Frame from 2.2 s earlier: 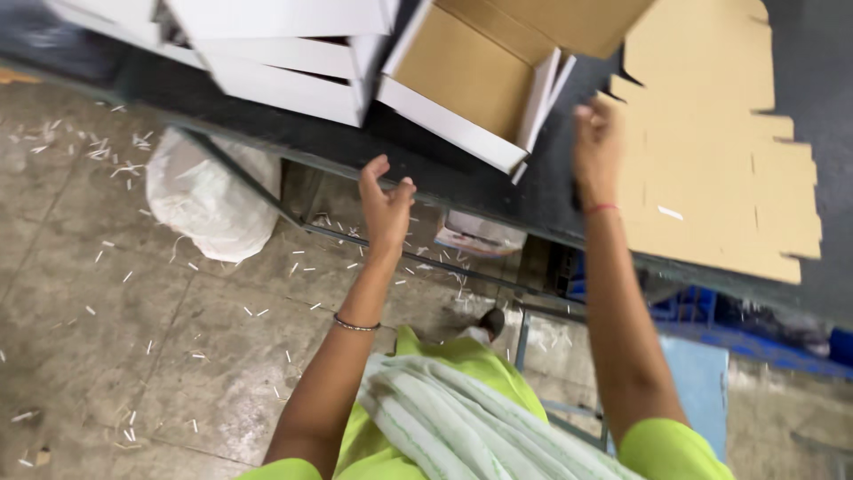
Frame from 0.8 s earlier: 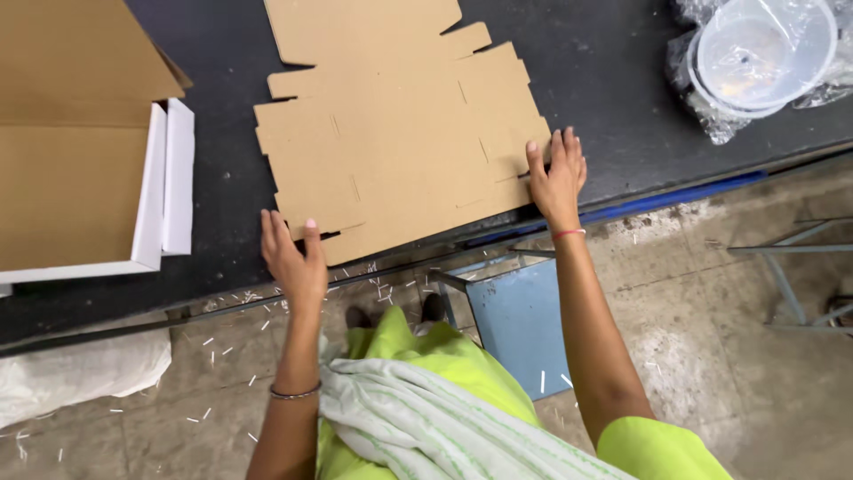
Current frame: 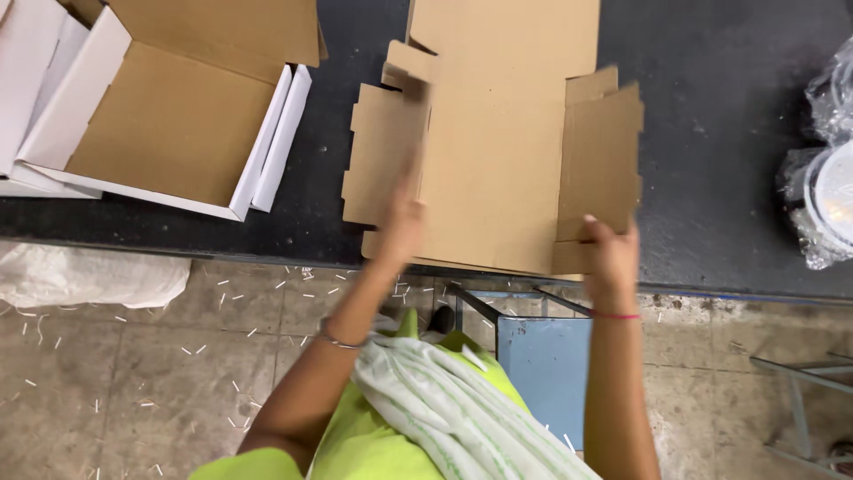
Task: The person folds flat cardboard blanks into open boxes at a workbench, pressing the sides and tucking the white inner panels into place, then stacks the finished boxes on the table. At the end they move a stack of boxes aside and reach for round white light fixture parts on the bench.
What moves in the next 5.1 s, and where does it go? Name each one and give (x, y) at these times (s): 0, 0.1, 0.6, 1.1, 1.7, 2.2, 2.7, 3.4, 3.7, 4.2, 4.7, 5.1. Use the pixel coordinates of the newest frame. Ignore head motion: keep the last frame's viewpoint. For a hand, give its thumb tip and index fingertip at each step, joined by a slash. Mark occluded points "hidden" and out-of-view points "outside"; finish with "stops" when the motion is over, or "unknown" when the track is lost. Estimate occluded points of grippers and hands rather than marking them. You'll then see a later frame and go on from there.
brown and white cardboard box blank: (496, 147) (506, 142) (503, 138) (494, 131) (487, 126) (486, 135) (485, 138) (487, 142) (485, 129) (502, 126) (470, 150) (474, 158)
left hand: (428, 204)/(410, 177) (465, 219)/(440, 169) (465, 165)/(436, 139) (435, 99)/(408, 79) (460, 106)/(449, 89) (429, 58)/(431, 62) (386, 261)/(382, 238) (428, 235)/(427, 205) (353, 168)/(364, 162) (452, 31)/(461, 46) (412, 83)/(429, 96) (395, 72)/(422, 89)
right hand: (583, 221)/(597, 198) (542, 213)/(574, 183) (572, 164)/(556, 156) (548, 115)/(555, 108) (507, 124)/(532, 103) (579, 69)/(557, 101) (570, 276)/(561, 267) (490, 270)/(479, 241) (496, 242)/(485, 229) (502, 236)/(492, 225) (477, 279)/(471, 262) (638, 172)/(619, 167)

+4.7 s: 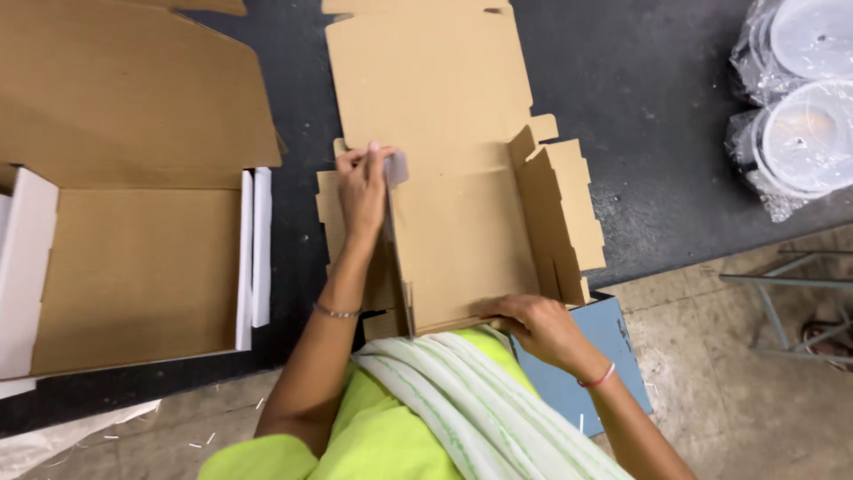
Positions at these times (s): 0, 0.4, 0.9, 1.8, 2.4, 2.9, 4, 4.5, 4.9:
brown and white cardboard box blank: (453, 200) (455, 201) (466, 193) (492, 165) (493, 164) (491, 153) (500, 149) (492, 137) (488, 150)
left hand: (376, 146)/(392, 150) (359, 145)/(386, 149) (354, 156)/(393, 165) (428, 162)/(405, 142) (434, 158)/(399, 149) (428, 182)/(405, 178) (456, 218)/(453, 216) (492, 233)/(511, 214) (405, 198)/(425, 194)
right hand: (496, 322)/(484, 307) (611, 179)/(589, 174) (523, 200)/(518, 200) (509, 263)/(482, 236) (506, 273)/(503, 243) (485, 267)/(497, 236) (480, 261)/(483, 235) (636, 214)/(626, 182) (560, 238)/(547, 221)

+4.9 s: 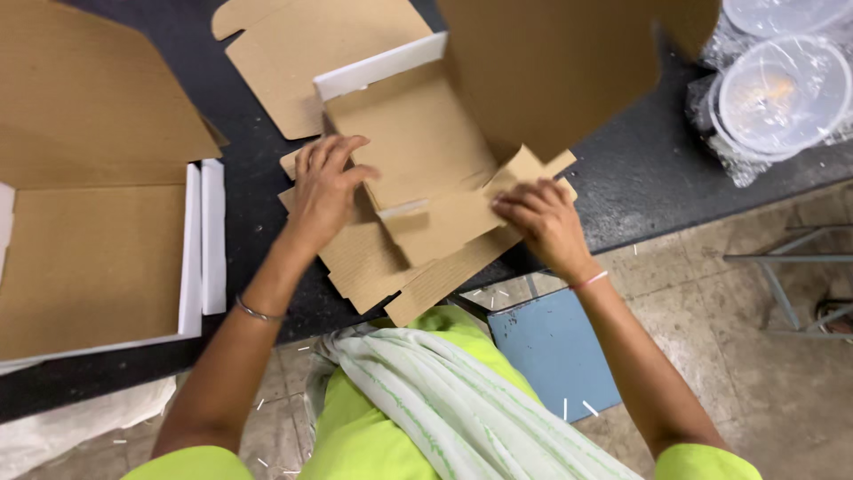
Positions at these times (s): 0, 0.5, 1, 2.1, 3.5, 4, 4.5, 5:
brown and white cardboard box blank: (433, 133) (419, 133) (417, 127) (416, 118) (385, 154) (278, 181) (81, 215) (64, 237)
left hand: (356, 185)/(375, 180) (446, 255)/(410, 211) (429, 234)/(418, 214) (420, 184)/(420, 164) (383, 236)/(386, 231) (333, 311)/(329, 278) (193, 247)/(167, 205) (197, 312)/(193, 314)
right hand: (513, 217)/(497, 200) (515, 210)/(483, 176) (509, 196)/(475, 175) (484, 172)/(462, 149) (438, 213)/(432, 207) (375, 226)/(355, 225) (327, 222)/(307, 224) (499, 155)/(491, 151)

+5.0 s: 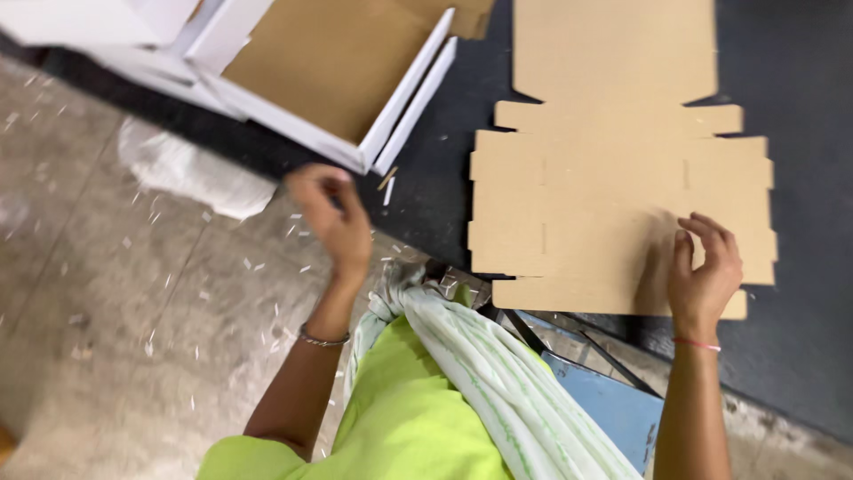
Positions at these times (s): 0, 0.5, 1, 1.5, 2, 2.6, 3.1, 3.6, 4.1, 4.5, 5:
brown and white cardboard box blank: (616, 180) (616, 180) (606, 204) (603, 187) (636, 178) (657, 159) (645, 160) (642, 158) (643, 152) (622, 166) (629, 176)
left hand: (350, 176)/(348, 175) (416, 207)/(383, 173) (290, 228)/(264, 206) (468, 254)/(467, 233) (491, 183)/(494, 165) (593, 257)/(597, 203) (584, 72)/(573, 90) (605, 106)/(609, 64) (631, 102)/(620, 100) (619, 65)/(609, 67) (476, 243)/(479, 221)
right hand: (681, 234)/(677, 225) (544, 223)/(535, 212) (610, 309)/(609, 300) (750, 246)/(813, 247) (712, 318)/(728, 302) (588, 248)/(636, 230) (791, 166)/(758, 159) (714, 159)/(743, 147) (696, 152)/(707, 146) (742, 151)/(720, 154) (689, 350)/(655, 323)

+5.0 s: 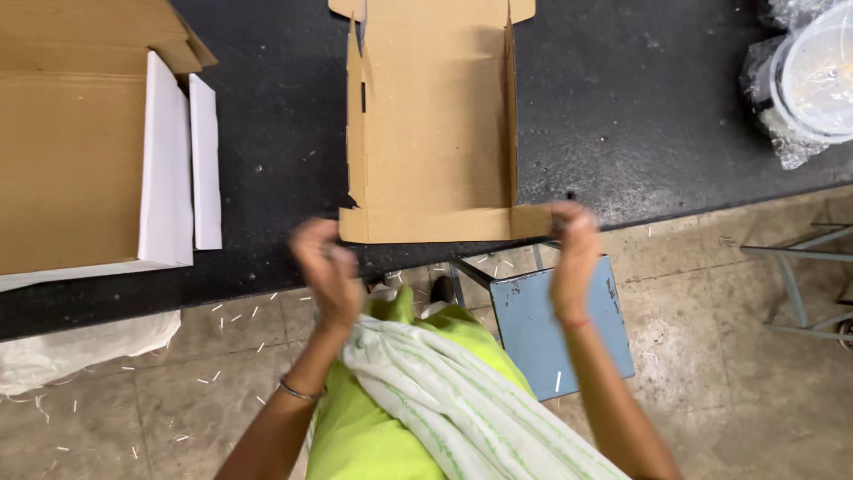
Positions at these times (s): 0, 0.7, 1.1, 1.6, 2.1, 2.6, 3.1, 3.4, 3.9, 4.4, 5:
brown and white cardboard box blank: (433, 107) (431, 111) (431, 83) (430, 96) (440, 103) (446, 122) (448, 106) (461, 80) (469, 84) (442, 81) (409, 44)
left hand: (347, 247)/(341, 225) (394, 205)/(389, 179) (264, 52)/(298, 50) outside/(369, 19) (354, 40)/(346, 39) (388, 87)/(357, 49) (376, 94)/(344, 52) (428, 163)/(405, 154) (456, 176)/(439, 154) (375, 91)/(372, 47) (364, 111)/(341, 69)
right hand: (566, 219)/(535, 212) (456, 258)/(446, 231) (468, 208)/(460, 201) (467, 214)/(458, 204) (466, 210)/(456, 202) (413, 231)/(387, 210) (388, 218)/(412, 178) (475, 182)/(467, 161) (458, 178)/(479, 167) (537, 183)/(528, 152) (431, 199)/(427, 139)

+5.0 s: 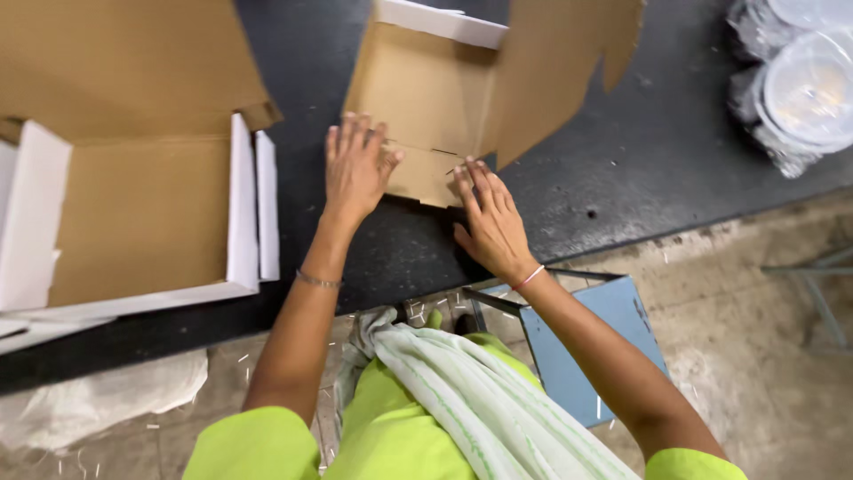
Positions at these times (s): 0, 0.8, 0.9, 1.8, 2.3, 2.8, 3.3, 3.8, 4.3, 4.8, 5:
brown and white cardboard box blank: (440, 96) (432, 85) (433, 86) (433, 65) (432, 69) (433, 85) (471, 203) (470, 205) (192, 187) (16, 349) hidden
left hand: (403, 152)/(382, 120) (427, 209)/(408, 136) (428, 196)/(407, 136) (421, 119)/(414, 99) (432, 143)/(420, 136) (448, 150)/(431, 152) (481, 224)/(470, 188) (455, 240)/(446, 210) outside outside outside
right hand: (466, 224)/(462, 170) (490, 176)/(468, 135) (492, 172)/(467, 131) (490, 101)/(462, 80) (456, 149)/(460, 121) (449, 160)/(466, 139) (513, 188)/(495, 181) (505, 286)/(471, 277) (319, 236)/(293, 215) (86, 457)/(74, 463) outside

